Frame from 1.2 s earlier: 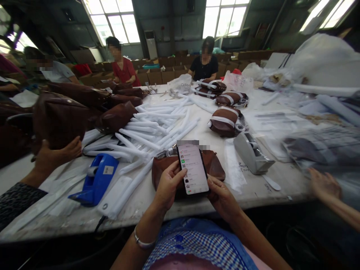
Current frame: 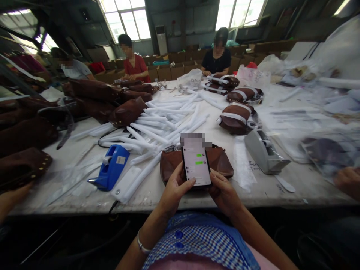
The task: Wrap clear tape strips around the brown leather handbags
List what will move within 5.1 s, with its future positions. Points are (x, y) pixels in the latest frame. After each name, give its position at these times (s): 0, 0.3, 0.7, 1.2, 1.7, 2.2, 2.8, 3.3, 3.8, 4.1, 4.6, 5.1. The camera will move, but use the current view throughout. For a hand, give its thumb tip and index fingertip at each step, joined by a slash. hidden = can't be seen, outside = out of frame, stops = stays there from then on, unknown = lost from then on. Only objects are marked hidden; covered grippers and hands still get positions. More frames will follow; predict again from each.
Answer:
black smartphone: (196, 161) (195, 160) (194, 159) (193, 158) (194, 159) (193, 159) (196, 159) (193, 162) (193, 162) (193, 161) (195, 159) (204, 162)
left hand: (197, 179)/(192, 160) (196, 178)/(190, 158) (195, 176)/(189, 157) (194, 174)/(190, 157) (196, 174)/(190, 158) (197, 170)/(191, 159) (191, 169)/(192, 158) (191, 163)/(188, 153) (186, 162)/(188, 153) (190, 164)/(189, 153) (197, 175)/(191, 157) (205, 177)/(200, 159)
right hand: (210, 172)/(201, 166) (209, 170)/(200, 165) (207, 169)/(198, 164) (207, 169)/(198, 164) (208, 169)/(199, 164) (207, 171)/(199, 164) (210, 169)/(200, 164) (208, 172)/(198, 166) (208, 172)/(198, 166) (208, 170)/(198, 165) (208, 169)/(200, 164) (219, 173)/(209, 167)

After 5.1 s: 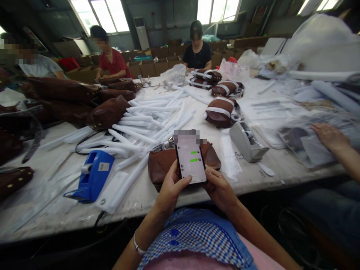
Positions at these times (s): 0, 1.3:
black smartphone: (190, 159) (197, 171)
left hand: (192, 175)/(186, 156) (202, 194)/(192, 169)
right hand: (205, 169)/(196, 164) (212, 182)/(202, 175)

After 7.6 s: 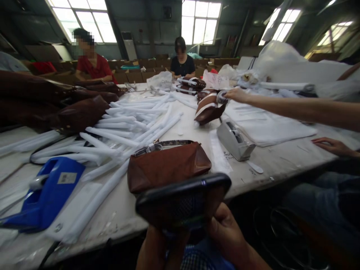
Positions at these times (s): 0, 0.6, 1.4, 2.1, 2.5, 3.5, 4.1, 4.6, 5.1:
black smartphone: (183, 202) (174, 180) (173, 184) (164, 200) (162, 198) (163, 197) (167, 191) stops
left hand: (183, 226)/(163, 189) (181, 211)/(159, 178) (169, 210)/(162, 180) (135, 176)/(140, 162) (137, 177)/(142, 165) (134, 177)/(140, 164) (157, 203)/(151, 167) (158, 194)/(153, 168) (158, 193)/(153, 169)
right hand: (208, 221)/(193, 222) (194, 195)/(185, 184) (191, 193)/(181, 183) (184, 203)/(175, 196) (182, 204)/(174, 197) (183, 203)/(174, 194) (186, 198)/(176, 191) stops

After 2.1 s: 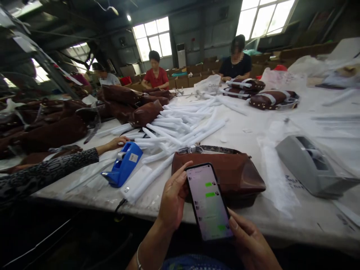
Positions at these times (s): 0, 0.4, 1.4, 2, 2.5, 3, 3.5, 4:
black smartphone: (209, 202) (206, 200) (206, 199) (211, 195) (210, 194) (210, 195) (210, 196) (211, 198)
left hand: (186, 171)/(189, 161) (187, 172)/(190, 163) (184, 172)/(188, 161) (202, 203)/(198, 168) (203, 194)/(198, 169) (203, 194)/(198, 170) (204, 196)/(199, 170) (198, 190)/(199, 171)

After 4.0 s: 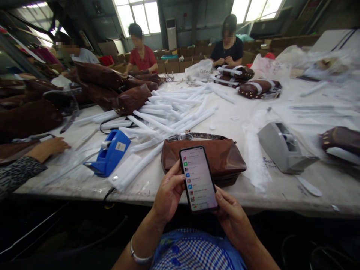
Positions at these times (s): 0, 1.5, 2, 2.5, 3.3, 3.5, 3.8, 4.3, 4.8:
black smartphone: (199, 180) (308, 144) (307, 145) (305, 145) hidden hidden hidden hidden hidden
left hand: (187, 174)/(188, 156) (195, 144)/(192, 139) (190, 142)/(189, 139) (184, 156)/(186, 147) (180, 175)/(193, 157) (178, 173)/(191, 153) (174, 171)/(190, 159) (175, 178)/(193, 168) (186, 176)/(193, 164)
right hand: (216, 191)/(205, 181) (325, 153)/(320, 151) unknown

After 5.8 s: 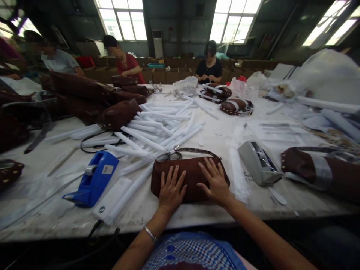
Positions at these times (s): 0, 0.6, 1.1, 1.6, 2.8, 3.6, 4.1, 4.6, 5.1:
white foam tube: hidden hidden hidden hidden (197, 125) (225, 203) (188, 197) (156, 196) (156, 196)
left hand: (186, 185)/(185, 171) (177, 188)/(175, 172) (173, 188)/(171, 173) (175, 187)/(173, 172) (188, 184)/(191, 177) (180, 189)/(191, 177) (180, 190)/(193, 179) (180, 193)/(194, 184) (190, 192)/(204, 184)
right hand: (199, 181)/(201, 163) (190, 183)/(187, 169) (180, 184)/(172, 173) (195, 180)/(193, 166) (202, 117)/(198, 111) (241, 199)/(227, 193) (201, 197)/(197, 194) (215, 198)/(206, 189) (222, 201)/(214, 195)

